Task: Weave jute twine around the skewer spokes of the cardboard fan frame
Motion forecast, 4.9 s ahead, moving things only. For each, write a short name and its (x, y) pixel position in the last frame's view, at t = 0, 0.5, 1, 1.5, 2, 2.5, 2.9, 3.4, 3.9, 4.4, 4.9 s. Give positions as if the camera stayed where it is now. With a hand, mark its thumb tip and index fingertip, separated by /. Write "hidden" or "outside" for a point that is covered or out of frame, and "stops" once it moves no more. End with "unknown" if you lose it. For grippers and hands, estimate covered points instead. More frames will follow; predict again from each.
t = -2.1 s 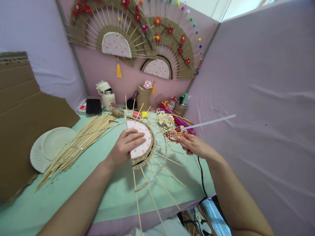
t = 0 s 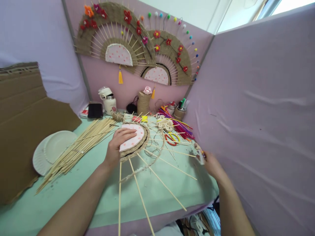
cardboard fan frame with skewer spokes: (137, 138) (135, 137) (135, 138) (137, 138) (129, 130) (113, 125) (117, 125) stops
jute twine strand: (156, 142) (156, 142) (154, 137) (155, 138) (149, 141) (151, 139) (154, 139) stops
left hand: (132, 142)/(137, 135) (134, 145)/(136, 134) (131, 145)/(136, 136) (131, 145)/(137, 137) (124, 137)/(125, 128) (116, 129)/(110, 125) (119, 131)/(113, 127) (120, 131)/(115, 129) (118, 130)/(114, 129) (119, 131)/(115, 128) (121, 131)/(116, 128)
right hand: (197, 154)/(198, 156) (182, 138)/(181, 136) (167, 128)/(169, 127) (166, 130)/(168, 130) (164, 124)/(167, 118) (146, 112)/(148, 102) (143, 113)/(144, 105) (142, 110)/(143, 109) (144, 112)/(146, 107) (145, 112)/(146, 111) (146, 115)/(146, 110)

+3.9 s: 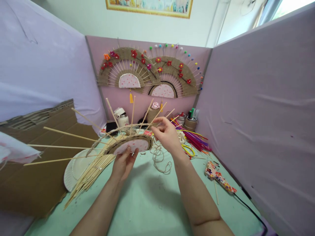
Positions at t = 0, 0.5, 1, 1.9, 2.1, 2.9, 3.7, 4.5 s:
jute twine strand: (159, 156) (160, 157) (160, 157) (160, 157) (160, 156) (164, 159) (164, 162) (172, 165)
right hand: (152, 128)/(153, 123) (152, 128)/(154, 127) (154, 131)/(154, 126) (152, 128)/(153, 126) (154, 127)/(155, 123) (178, 148)/(178, 151) (172, 169)/(172, 168) (182, 165)/(183, 172)

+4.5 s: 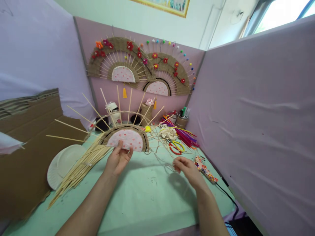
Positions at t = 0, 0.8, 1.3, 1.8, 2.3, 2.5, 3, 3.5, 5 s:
cardboard fan frame with skewer spokes: (125, 133) (121, 132) (128, 136) (130, 137) (132, 138) (130, 137) (132, 139) (138, 145) (141, 147)
floral hot glue gun: (203, 168) (203, 168) (203, 168) (203, 168) (203, 168) (203, 168) (203, 168) (202, 165) (181, 141)
jute twine strand: (165, 159) (179, 147) (197, 126) (197, 128) (184, 142) (174, 152) (167, 155) stops
left hand: (122, 141)/(121, 140) (120, 138)/(116, 137) (123, 139)/(121, 139) (124, 140)/(124, 140) (125, 140)/(125, 140) (123, 139)/(123, 138) (128, 142)/(126, 142) (134, 145)/(131, 147) (138, 147)/(135, 148)
right hand: (174, 160)/(175, 166) (192, 139)/(194, 142) (212, 127)/(213, 127) (210, 126)/(210, 127) (195, 133)/(195, 136) (184, 144)/(184, 144) (198, 146)/(199, 154) (202, 162)/(202, 158) (179, 146)/(186, 152)

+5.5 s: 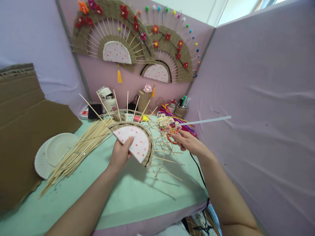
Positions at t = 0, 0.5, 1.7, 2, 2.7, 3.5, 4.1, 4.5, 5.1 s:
floral hot glue gun: (174, 129) (173, 129) (172, 131) (171, 131) (203, 134) (201, 155) stops
left hand: (135, 137)/(132, 136) (135, 137)/(132, 135) (134, 137)/(132, 138) (135, 137)/(132, 137) (131, 135)/(127, 136) (131, 137)/(127, 142) (132, 137)/(128, 142) (133, 138)/(128, 141) (132, 138)/(130, 138)
right hand: (171, 134)/(178, 139) (170, 134)/(178, 139) (171, 134)/(178, 140) (170, 135)/(176, 141) (197, 137)/(199, 142) (170, 126)/(168, 128) (166, 131)/(170, 134) (165, 133)/(166, 133) (165, 134)/(168, 135)

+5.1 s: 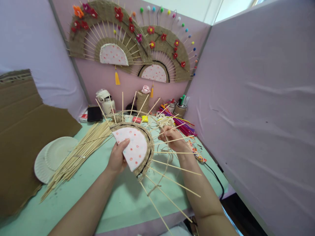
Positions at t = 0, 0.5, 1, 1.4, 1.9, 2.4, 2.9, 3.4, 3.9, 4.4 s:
cardboard fan frame with skewer spokes: (139, 142) (139, 143) (130, 137) stops
jute twine strand: (166, 147) (166, 148) (163, 146) (162, 143) (162, 144) (162, 144) (161, 144) (162, 146) (165, 144) (162, 140)
left hand: (131, 140)/(129, 140) (130, 140)/(130, 138) (124, 136)/(121, 134) (126, 137)/(123, 134) (127, 137)/(125, 134) (125, 137)/(123, 134) (125, 137)/(123, 134) (124, 137)/(123, 133) (123, 135)/(125, 131) (123, 135)/(127, 130)
right hand: (164, 135)/(166, 135) (165, 134)/(160, 137) (180, 122)/(180, 123) (161, 123)/(160, 119) (153, 127)/(152, 121) (153, 127)/(153, 117) (156, 127)/(155, 120) (177, 117)/(175, 115) (182, 130)/(181, 129) (172, 135)/(174, 143)

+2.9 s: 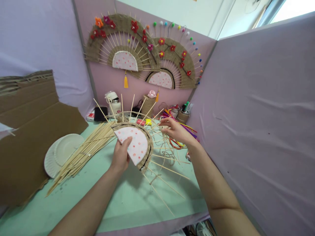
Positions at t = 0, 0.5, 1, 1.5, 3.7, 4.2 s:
cardboard fan frame with skewer spokes: (139, 140) (139, 140) (138, 138) (137, 139) (133, 136) (128, 138)
floral hot glue gun: (188, 156) (188, 156) (188, 156) (188, 156) (212, 144) (207, 143)
left hand: (132, 137)/(129, 134) (131, 137)/(129, 134) (130, 136)/(132, 132) (129, 136)/(133, 132) (130, 135)/(135, 133) (130, 140)/(137, 136)
right hand: (162, 130)/(161, 123) (184, 122)/(181, 120) (186, 135)/(185, 134) (176, 140)/(178, 147) (207, 149)/(204, 152) (195, 148)/(194, 150)

